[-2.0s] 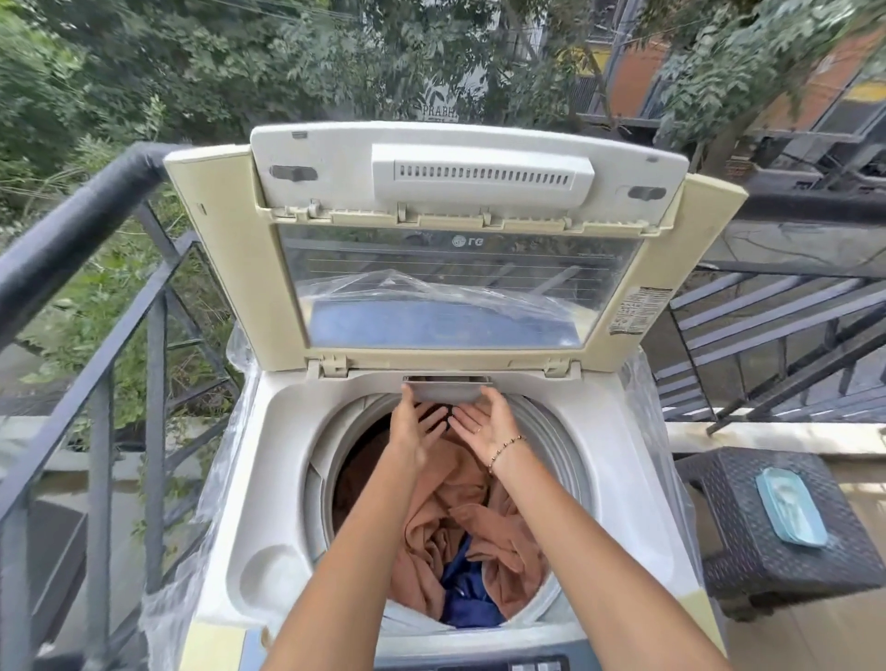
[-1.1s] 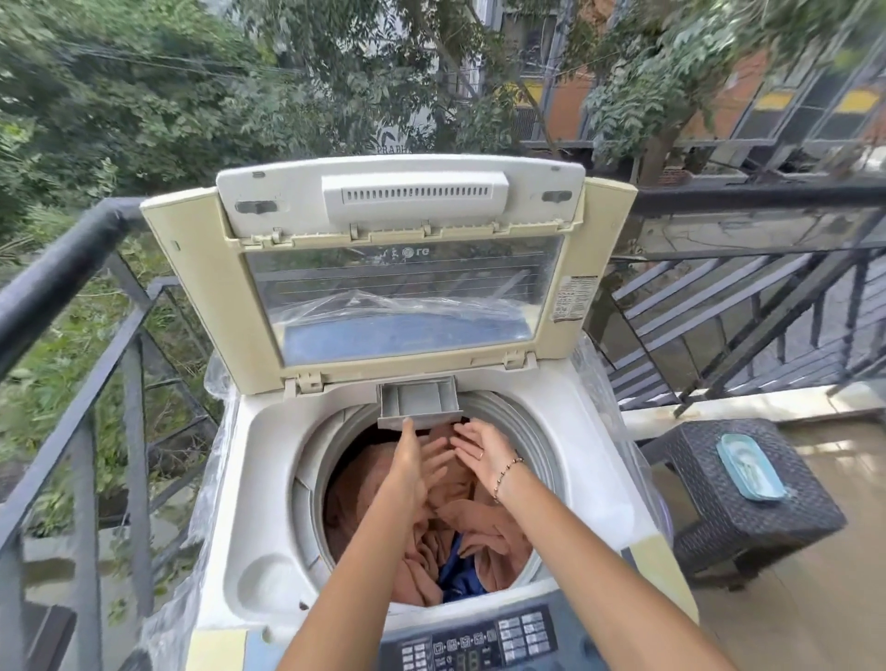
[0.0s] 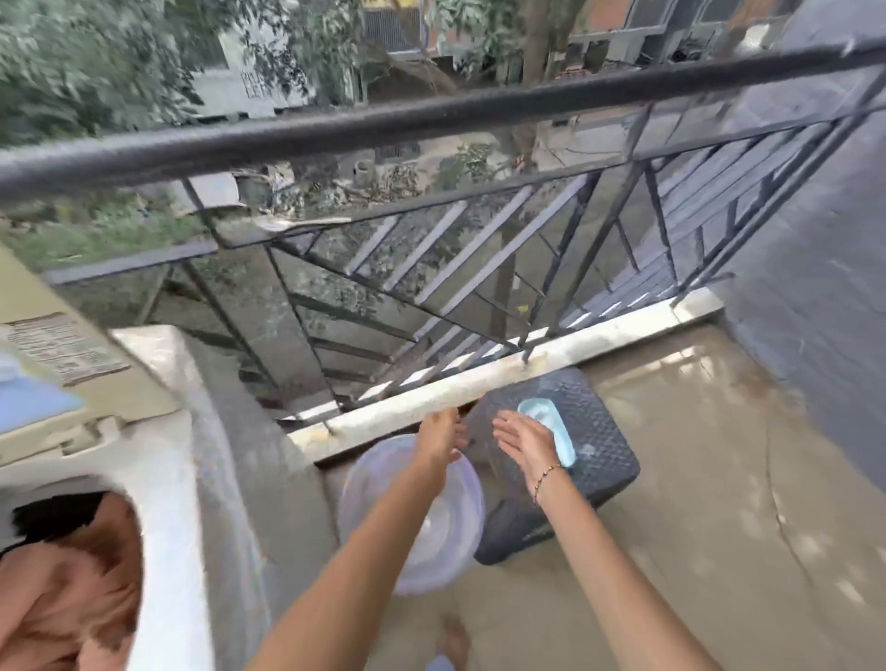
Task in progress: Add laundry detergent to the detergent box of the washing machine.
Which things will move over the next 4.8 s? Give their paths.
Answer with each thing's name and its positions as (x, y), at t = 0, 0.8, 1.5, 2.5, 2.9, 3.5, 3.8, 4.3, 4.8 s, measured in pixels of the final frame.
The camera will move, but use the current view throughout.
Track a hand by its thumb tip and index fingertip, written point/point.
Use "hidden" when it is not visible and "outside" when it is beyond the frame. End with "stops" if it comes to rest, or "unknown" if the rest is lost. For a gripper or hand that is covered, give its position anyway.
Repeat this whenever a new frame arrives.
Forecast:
light blue detergent tub: (548, 429) (544, 436) (410, 392) outside outside outside outside outside outside
small plastic scoop: (548, 422) (548, 422) (548, 422) (28, 486) (24, 498) (23, 525) (22, 525) (0, 505) (117, 442)
left hand: (454, 412)/(466, 421) (495, 431)/(498, 439) (367, 373)/(414, 377) outside outside outside outside outside outside
right hand: (509, 421)/(500, 419) (571, 451)/(562, 448) (455, 404)/(435, 395) outside outside outside outside outside outside

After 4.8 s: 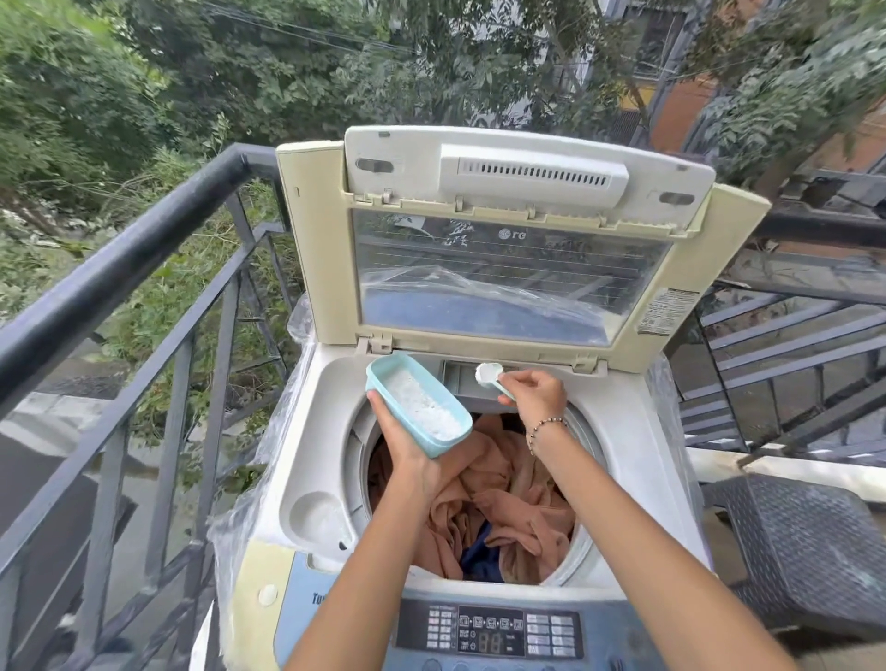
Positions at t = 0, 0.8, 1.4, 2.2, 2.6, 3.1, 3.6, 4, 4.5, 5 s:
light blue detergent tub: (419, 403) (425, 406) (423, 404) (435, 392) (428, 405) (427, 410) (443, 419) (458, 426) (541, 419) (773, 452)
small plastic scoop: (494, 378) (504, 385) (450, 421) (444, 379) (489, 386) (496, 384) (472, 377) (453, 412) (822, 535) (822, 535)
left hand: (378, 387)/(424, 376) (387, 390)/(432, 384) (399, 385)/(450, 386) (405, 373)/(465, 367) (391, 384)/(433, 378) (391, 391)/(433, 385) (411, 389)/(453, 395) (433, 406)/(472, 400) (511, 390)/(535, 402) (732, 424)/(744, 442)
right hand: (501, 380)/(505, 381) (512, 384)/(514, 384) (459, 417)/(459, 418) (456, 375)/(460, 377) (497, 380)/(502, 380) (499, 387)/(501, 391) (486, 379)/(492, 384) (479, 412)/(479, 412) (587, 419)/(581, 417) (826, 471)/(813, 468)

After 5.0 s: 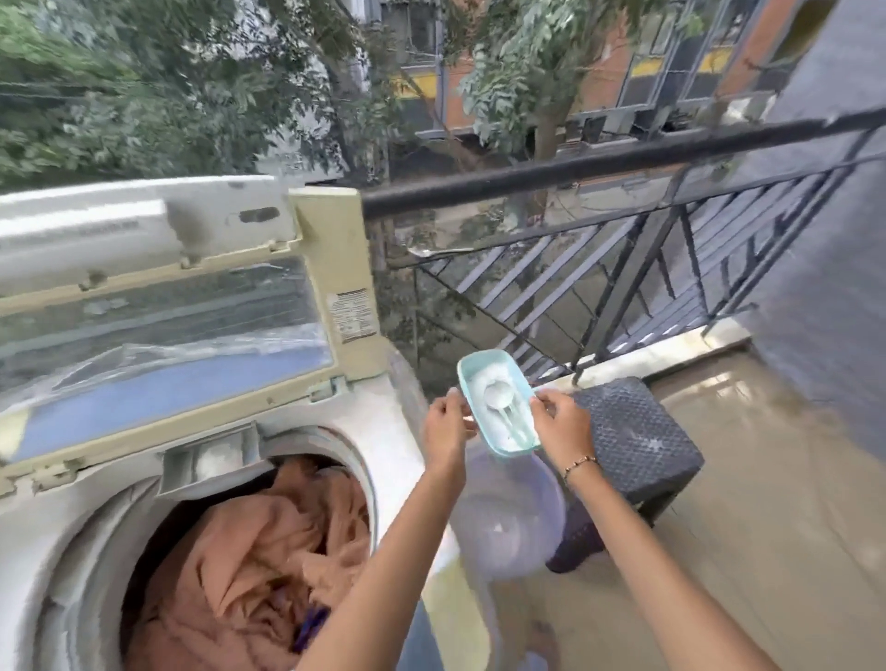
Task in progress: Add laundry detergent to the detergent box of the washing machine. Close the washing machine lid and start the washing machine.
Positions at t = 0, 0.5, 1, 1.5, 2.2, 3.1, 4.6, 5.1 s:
grey detergent drawer: (215, 463) (215, 463) (215, 463) (215, 463) (215, 463) (216, 461) (205, 448) (160, 459)
light blue detergent tub: (500, 403) (636, 401) (623, 419) (619, 426) stops
left hand: (456, 393)/(470, 406) (625, 394)/(627, 401) (628, 423)/(628, 423) (624, 440)/(622, 431) (499, 379)/(493, 371) (162, 508)/(144, 493) (156, 451)/(154, 467) outside/(19, 342)
right hand: (535, 404)/(530, 403) (668, 402)/(659, 401) (654, 424)/(641, 423) (637, 433)/(636, 428) (513, 367)/(513, 376) (266, 473)/(268, 461) (251, 427)/(262, 427) (165, 378)/(188, 367)

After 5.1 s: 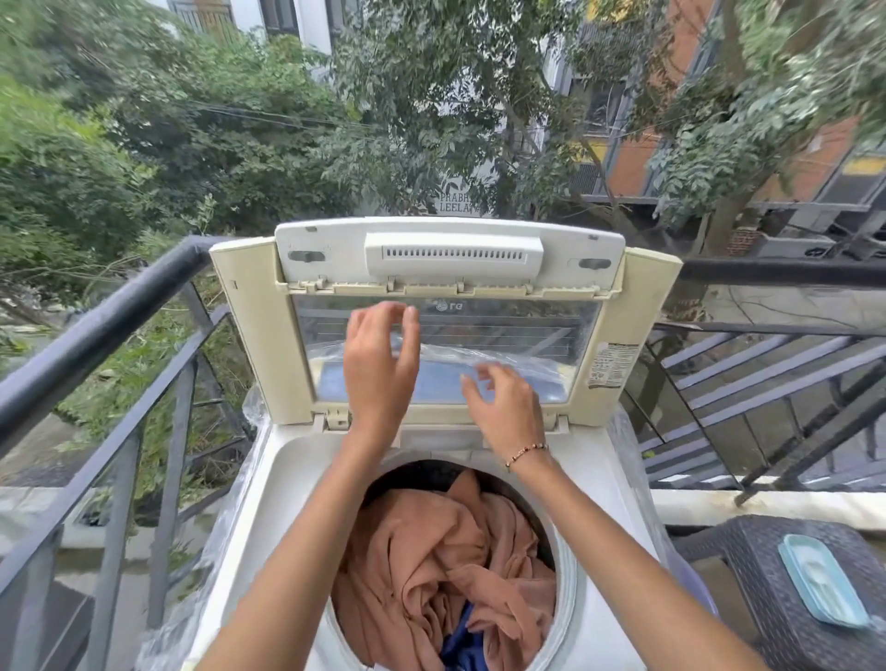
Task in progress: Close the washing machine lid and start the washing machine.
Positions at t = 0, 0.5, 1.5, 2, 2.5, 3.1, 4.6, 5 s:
folding washing machine lid with window: (443, 329) (448, 326) (445, 462) (442, 498) (441, 503) (443, 513) stops
left hand: (410, 310)/(410, 320) (413, 196)/(404, 207) (446, 600)/(383, 590) outside/(390, 665) (417, 663)/(411, 638) outside outside/(444, 665) outside/(444, 657)
right hand: (465, 375)/(474, 370) (472, 223)/(478, 199) (476, 610)/(507, 599) outside/(492, 670) outside/(479, 653) outside outside outside

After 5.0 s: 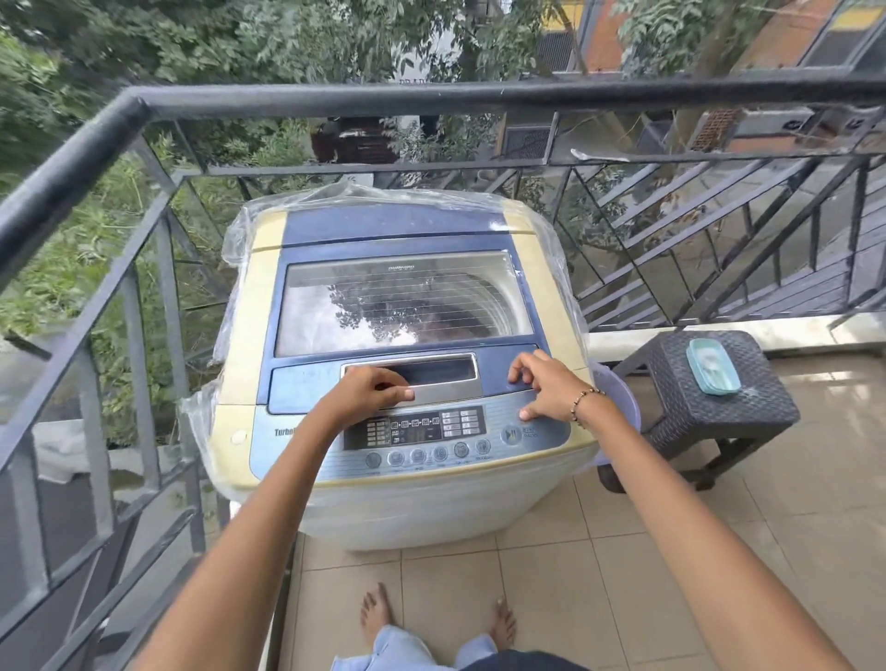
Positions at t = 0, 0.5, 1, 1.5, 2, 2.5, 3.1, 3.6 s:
left hand: (412, 392)/(408, 392) (399, 392)/(385, 395) (398, 388)/(388, 392) stops
right hand: (519, 419)/(512, 385) (451, 456)/(432, 444) (414, 492)/(397, 457) (405, 500)/(395, 461) (457, 491)/(453, 449) (507, 460)/(515, 433) (506, 451)/(515, 434) (500, 442)/(509, 444)

